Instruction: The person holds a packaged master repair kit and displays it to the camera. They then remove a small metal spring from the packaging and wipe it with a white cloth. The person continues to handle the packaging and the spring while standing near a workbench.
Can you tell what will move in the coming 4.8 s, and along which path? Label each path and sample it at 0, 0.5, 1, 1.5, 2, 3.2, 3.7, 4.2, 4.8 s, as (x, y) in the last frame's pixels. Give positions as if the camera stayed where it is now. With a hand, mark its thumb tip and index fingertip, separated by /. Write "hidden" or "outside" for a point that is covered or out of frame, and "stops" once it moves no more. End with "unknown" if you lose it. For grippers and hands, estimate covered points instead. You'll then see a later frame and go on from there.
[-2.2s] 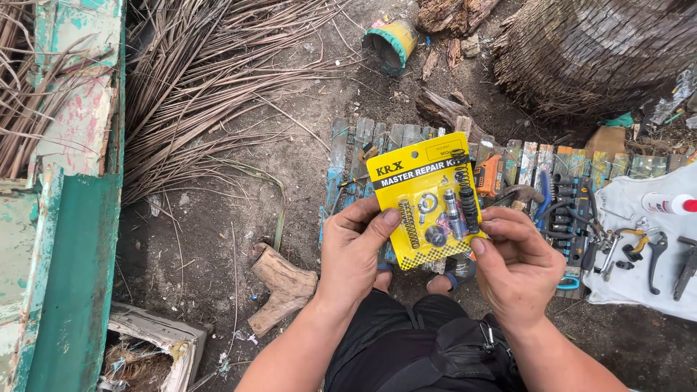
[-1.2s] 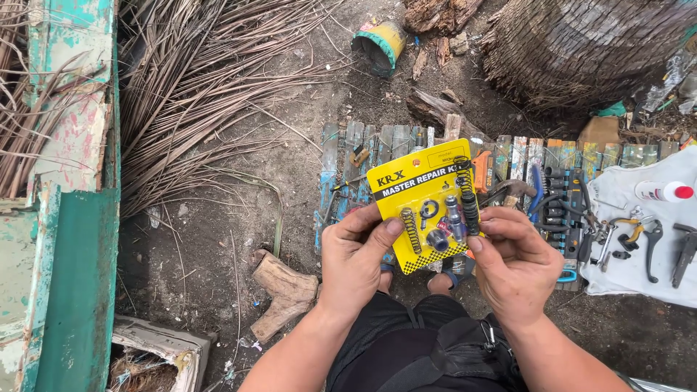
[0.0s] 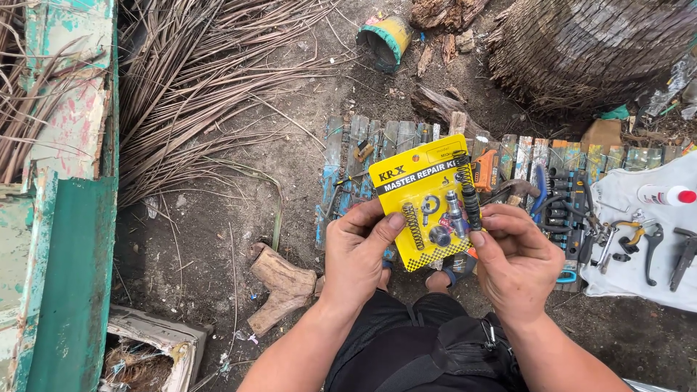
yellow master repair kit package: (426, 201) (426, 200) (425, 201) (419, 203) (418, 203) (447, 201) (477, 205) (521, 213) (535, 216)
dark metal spring with piston: (467, 192) (470, 188) (462, 194) (456, 197) (454, 196) (479, 194) (511, 199) (556, 206) (572, 210)
left hand: (405, 215)/(401, 201) (403, 213)/(400, 200) (403, 210)/(400, 199) (399, 214)/(397, 202) (397, 214)/(394, 200) (425, 203)/(426, 195) (447, 206)/(445, 200) (513, 221)/(504, 209) (508, 210)/(502, 205)
right hand: (476, 232)/(489, 222) (485, 227)/(490, 219) (470, 235)/(485, 226) (463, 235)/(477, 227) (462, 233)/(475, 226) (485, 235)/(503, 230) (518, 241)/(535, 233) (562, 250)/(575, 237) (595, 264)/(594, 246)

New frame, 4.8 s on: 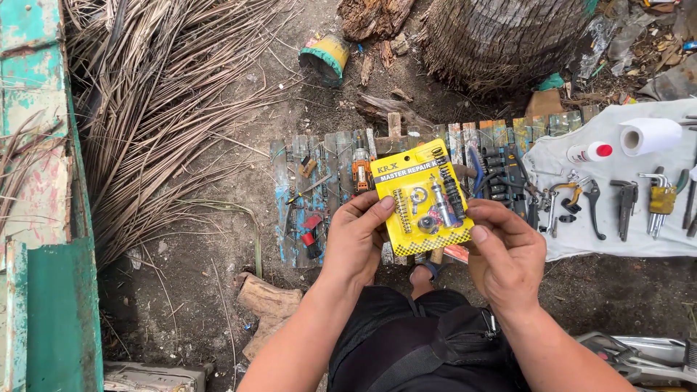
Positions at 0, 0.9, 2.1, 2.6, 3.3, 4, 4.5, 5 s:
yellow master repair kit package: (420, 197) (440, 200) (469, 191) (487, 197) (510, 182) (538, 168) stops
dark metal spring with piston: (449, 185) (556, 211) (552, 259) (550, 242) (555, 219) (552, 182) (555, 168) (555, 168)
left hand: (395, 196)/(396, 192) (407, 190)/(411, 170) (455, 205)/(439, 161) (472, 209)/(473, 175) (509, 184)/(492, 168) (485, 233)/(480, 230) (443, 270)/(440, 267) (393, 281)/(392, 276)
right hand: (475, 229)/(474, 214) (534, 220)/(559, 202) (529, 254)/(563, 252) (544, 245)/(556, 244) (547, 218)/(551, 218) (543, 188)/(545, 187) (581, 207)/(558, 199) (489, 244)/(480, 237)

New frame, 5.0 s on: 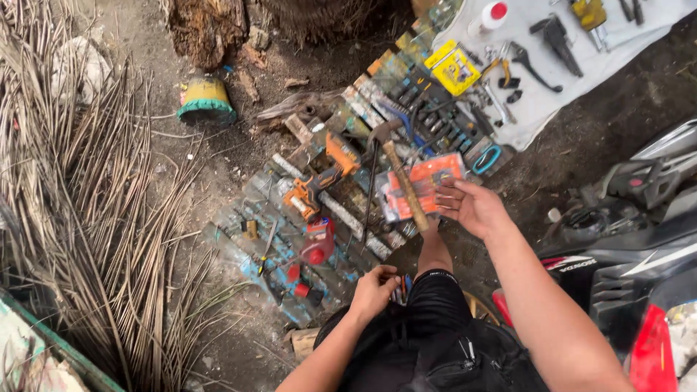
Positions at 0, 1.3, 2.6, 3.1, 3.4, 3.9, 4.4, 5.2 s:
left hand: (397, 279)/(395, 272) (328, 315)/(327, 312) (422, 252)/(415, 248) (405, 247)/(399, 243) (423, 234)/(413, 231) (473, 207)/(463, 205) (463, 204)/(452, 204) (484, 191)/(476, 193)
right hand: (457, 183)/(445, 181) (362, 276)/(356, 273) (516, 185)/(505, 182) (517, 196)/(503, 193) (522, 153)/(508, 153) (535, 124)/(522, 126) (567, 90)/(554, 92) outside

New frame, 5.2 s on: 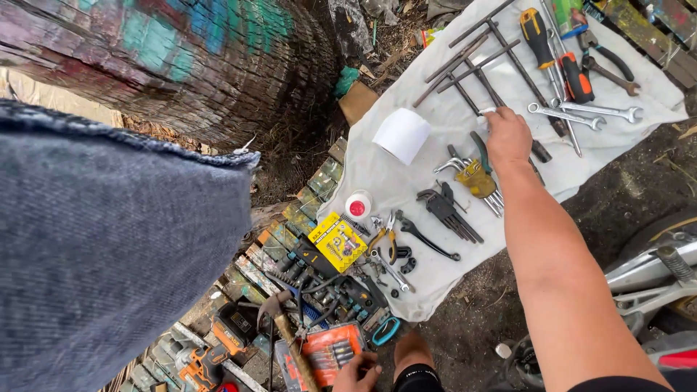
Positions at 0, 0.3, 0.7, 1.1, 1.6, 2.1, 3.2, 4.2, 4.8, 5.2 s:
small crumpled white cloth: (487, 115) (491, 172) (349, 375) outside outside outside outside outside (378, 389) (410, 356)
left hand: (380, 366)/(378, 360) (401, 332)/(404, 323) (350, 390)/(354, 356) outside outside outside outside outside outside/(366, 362) (401, 359)/(398, 352)
right hand: (498, 128)/(487, 112) (495, 176)/(490, 172) (359, 385)/(355, 350) outside outside outside outside outside (382, 380)/(389, 366) (404, 358)/(413, 336)

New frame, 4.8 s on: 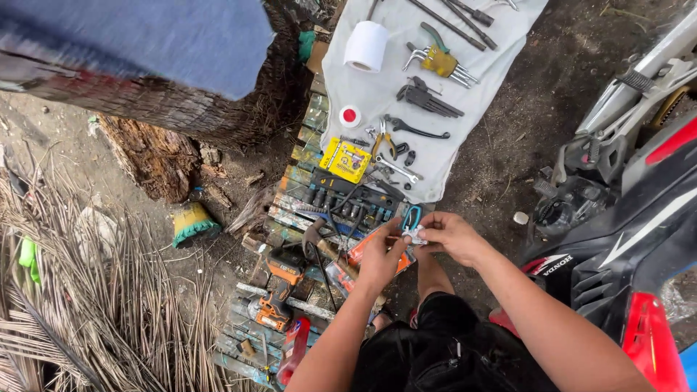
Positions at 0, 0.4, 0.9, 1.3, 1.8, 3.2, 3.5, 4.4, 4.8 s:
dark metal spring with piston: (355, 142) (355, 142) (355, 142) (355, 142) (355, 142) (355, 142) (355, 142) (372, 277) outside
small crumpled white cloth: (414, 234) (428, 198) (418, 200) (418, 202) (407, 223) (447, 199) (462, 197) (424, 253) outside
left hand: (407, 237)/(399, 222) (423, 200)/(419, 200) (422, 205)/(414, 193) (416, 206)/(411, 194) (405, 218)/(399, 226) (350, 147)/(352, 145) (347, 150)/(346, 148) (383, 276)/(391, 272) outside
right hand: (417, 234)/(419, 225) (426, 206)/(429, 190) (424, 205)/(421, 190) (426, 205)/(424, 191) (410, 230)/(410, 226) (448, 198)/(447, 196) (466, 195)/(460, 198) (418, 255)/(428, 250) outside

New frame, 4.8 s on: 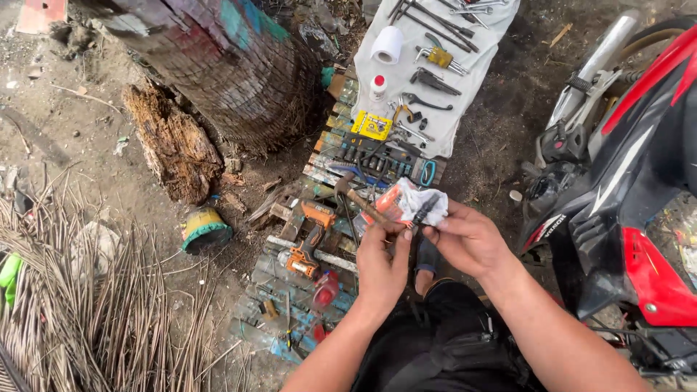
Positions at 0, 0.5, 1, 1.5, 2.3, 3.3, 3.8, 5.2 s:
dark metal spring with piston: (423, 212) (417, 262) (440, 255) (451, 244) (463, 264) (448, 267) (445, 265) (440, 267)
small crumpled white cloth: (420, 203) (430, 240) (443, 243) (443, 240) (459, 260) (442, 255) stops
left hand: (405, 231)/(402, 230) (426, 276)/(409, 265) (430, 264)/(435, 270) (438, 269)/(436, 272) (442, 286)/(455, 318) (442, 292)/(439, 293) (431, 289)/(435, 302) (429, 282)/(437, 306)
right hand: (438, 224)/(427, 205) (424, 255)/(431, 245) (436, 253)/(436, 245) (439, 252)/(443, 246) (455, 281)/(457, 273) (452, 268)/(446, 259) (458, 263)/(447, 259) (450, 263)/(447, 266)

